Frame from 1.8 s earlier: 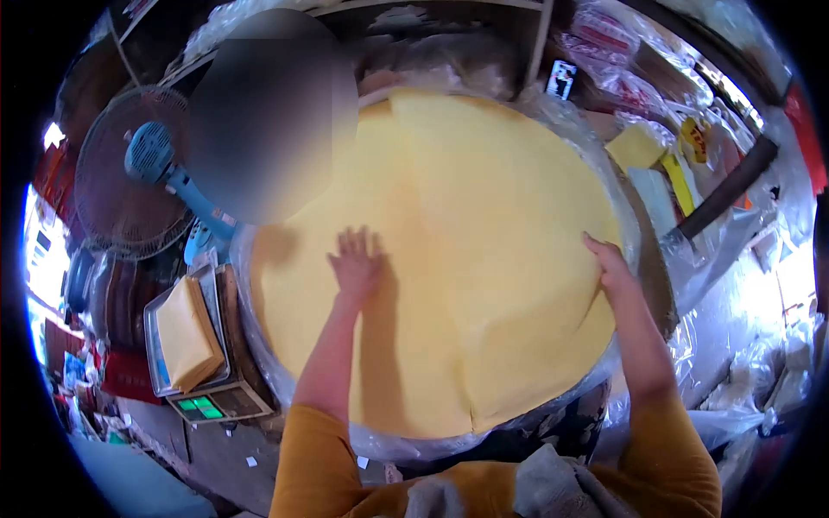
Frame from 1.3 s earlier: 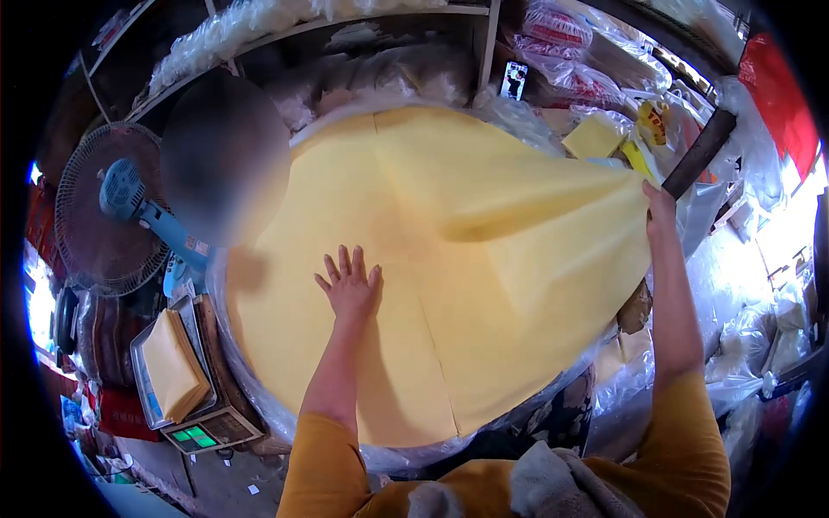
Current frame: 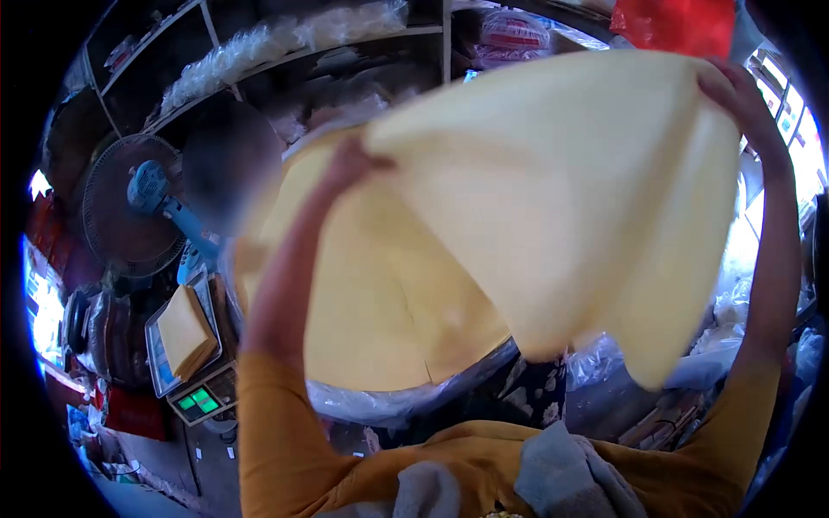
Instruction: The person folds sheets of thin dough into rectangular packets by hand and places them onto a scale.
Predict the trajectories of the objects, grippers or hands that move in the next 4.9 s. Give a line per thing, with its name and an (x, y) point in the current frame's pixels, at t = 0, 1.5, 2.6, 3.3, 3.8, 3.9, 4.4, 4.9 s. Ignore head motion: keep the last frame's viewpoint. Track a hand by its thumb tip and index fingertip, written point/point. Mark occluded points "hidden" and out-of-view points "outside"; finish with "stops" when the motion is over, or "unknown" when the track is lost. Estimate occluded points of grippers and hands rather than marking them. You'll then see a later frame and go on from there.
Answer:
thin yellow dough sheet: (563, 194) (392, 243) (394, 236) (397, 229) (392, 247) (391, 251) (392, 258) (402, 253)
left hand: (389, 165)/(380, 144) (367, 292)/(352, 273) (306, 303)/(294, 285) (291, 244)/(289, 231) (277, 246)/(278, 239) (276, 252)/(280, 245) (271, 268)/(276, 263) (362, 245)/(355, 223)
right hand: (701, 80)/(690, 68) (499, 259)/(503, 257) (512, 260)/(508, 244) (502, 199)/(499, 187) (519, 208)/(496, 195) (519, 213)/(495, 201) (519, 219)/(498, 210) (467, 221)/(452, 205)

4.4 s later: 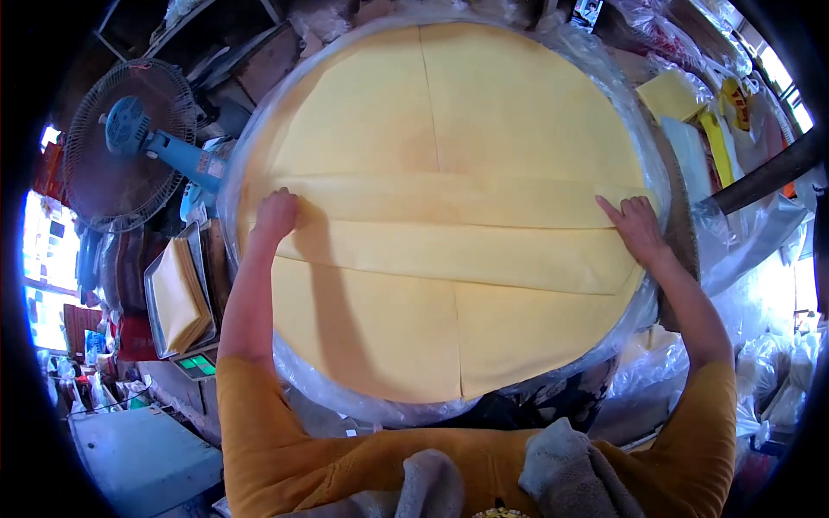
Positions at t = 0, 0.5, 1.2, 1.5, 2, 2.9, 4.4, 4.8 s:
thin yellow dough sheet: (447, 231) (462, 229) (460, 224) (476, 229) (477, 244) (462, 251) (486, 239) (483, 237)
left hand: (283, 212)/(289, 206) (407, 200)/(401, 165) (431, 287)/(435, 245) (423, 204)/(444, 174) unknown
right hand: (624, 219)/(602, 197) (565, 209)/(550, 181) (602, 213)/(606, 195) (588, 288)/(597, 283) (531, 340)/(535, 342) (548, 314)/(521, 289) (528, 268)/(538, 268) (533, 246)/(541, 250)

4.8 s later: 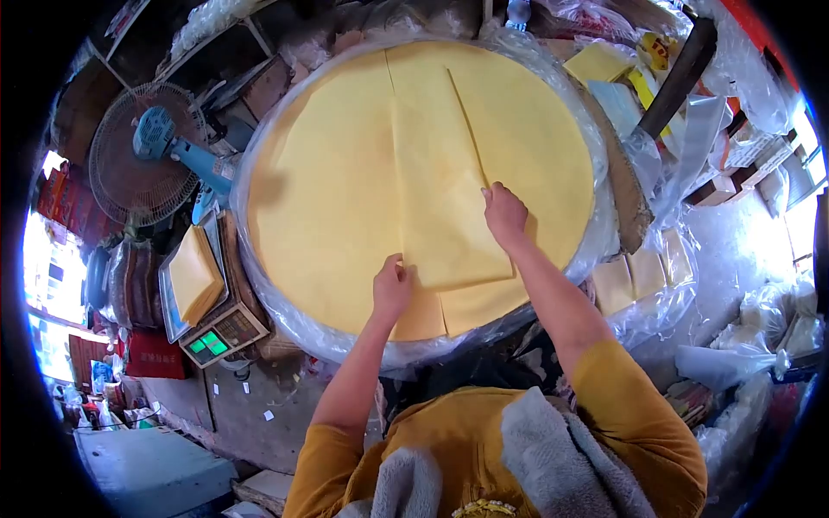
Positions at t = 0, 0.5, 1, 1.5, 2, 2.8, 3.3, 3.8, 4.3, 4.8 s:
thin yellow dough sheet: (443, 188) (441, 186) (442, 174) (442, 173) (436, 175) (449, 210) (446, 210) (447, 209) (453, 234) (442, 206)
left hand: (412, 268)/(402, 259) (412, 271)/(399, 256) (455, 262)/(437, 231) (454, 262)/(437, 232) (397, 153)/(392, 151) (414, 227)/(399, 203) (432, 238)/(416, 212) (417, 272)/(431, 246) (404, 275)/(413, 255) (404, 225)/(394, 214)
right hand: (485, 191)/(495, 196) (474, 200)/(477, 179) (465, 198)/(469, 173) (464, 233)/(468, 202) (465, 134)/(470, 135) (495, 193)/(501, 184) (475, 221)/(472, 198) (496, 229)/(476, 215) (497, 242)/(488, 235) (485, 207)/(496, 210)

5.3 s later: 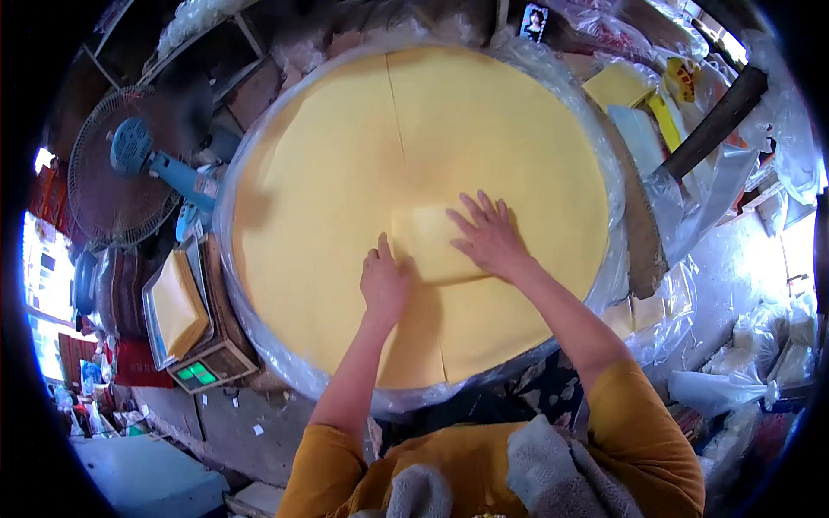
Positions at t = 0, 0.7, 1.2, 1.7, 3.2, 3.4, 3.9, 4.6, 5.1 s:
thin yellow dough sheet: (447, 242) (457, 245) (404, 288) (149, 290) (176, 301) stops
thin yellow dough sheet: (414, 194) (414, 194) (414, 194) (414, 194) (414, 194) (414, 194) (414, 194) (412, 193) (382, 214)
left hand: (411, 257)/(388, 235) (429, 251)/(408, 224) (414, 361)/(405, 338) (160, 357)/(131, 341) (273, 341)/(258, 319) (347, 392)/(350, 379) (394, 415)/(403, 413) (383, 352)/(365, 325) (356, 345)/(329, 321)
right hand: (456, 241)/(453, 208) (461, 237)/(460, 204) (423, 304)/(422, 279) (361, 333)/(371, 286) (426, 384)/(429, 373) (430, 382)/(431, 375) (429, 384)/(427, 375) (382, 330)/(380, 324) (437, 388)/(410, 374)

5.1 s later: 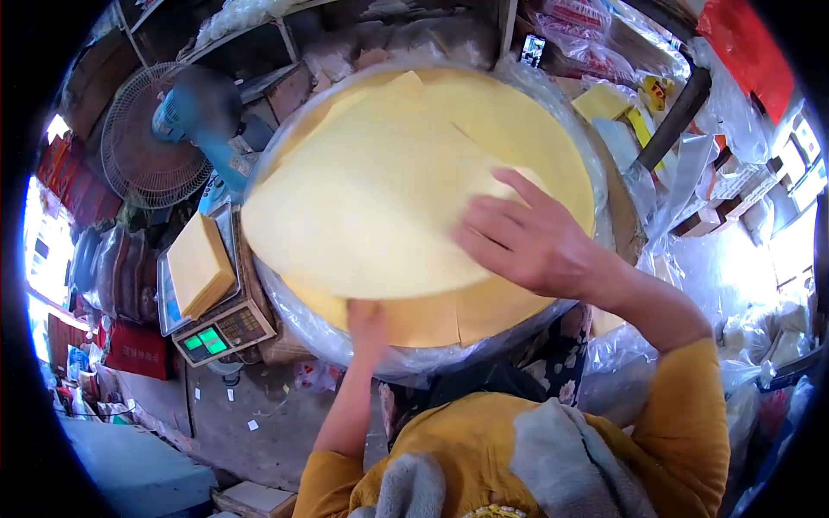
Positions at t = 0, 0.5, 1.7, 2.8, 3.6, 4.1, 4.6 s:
thin yellow dough sheet: (408, 194) (430, 191) (436, 184) (441, 180) (447, 185) (438, 196) (436, 202)
left hand: (378, 307)/(355, 284) (407, 273)/(389, 251) (402, 239)/(389, 216) (329, 197)/(328, 177) (315, 161)/(314, 154) (302, 176)/(304, 171) (309, 199)/(312, 193)
right hand: (488, 246)/(471, 232) (512, 283)/(497, 251) (548, 236)/(549, 235) (553, 181)/(544, 164) (580, 177)/(584, 166) (598, 192)/(579, 179) (589, 189)/(574, 174)

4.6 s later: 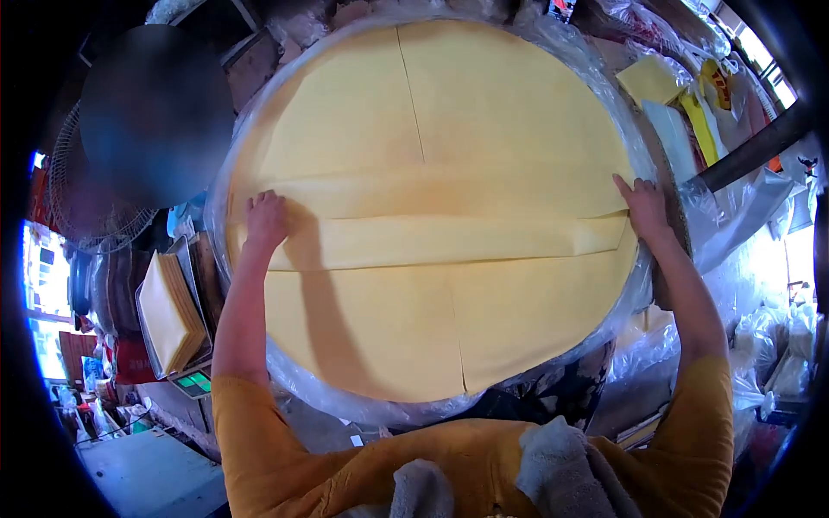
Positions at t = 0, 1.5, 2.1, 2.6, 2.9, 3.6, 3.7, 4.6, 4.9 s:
thin yellow dough sheet: (438, 216) (412, 241) (431, 230) (437, 231) (453, 239) (454, 238) (453, 237) (472, 241) (475, 236)
left hand: (276, 214)/(279, 207) (393, 291)/(403, 268) (357, 213)/(337, 187) (380, 233)/(359, 205) (419, 263)/(430, 229) (425, 344)/(436, 304) (428, 338)/(438, 305) (434, 331)/(428, 333) (433, 329)/(423, 337)
right hand: (635, 200)/(619, 177) (417, 229)/(400, 196) (425, 228)/(407, 205) (576, 201)/(572, 177) (598, 253)/(604, 244) (538, 293)/(509, 276) (540, 292)/(510, 283) (527, 316)/(544, 279) (518, 263)/(530, 251)

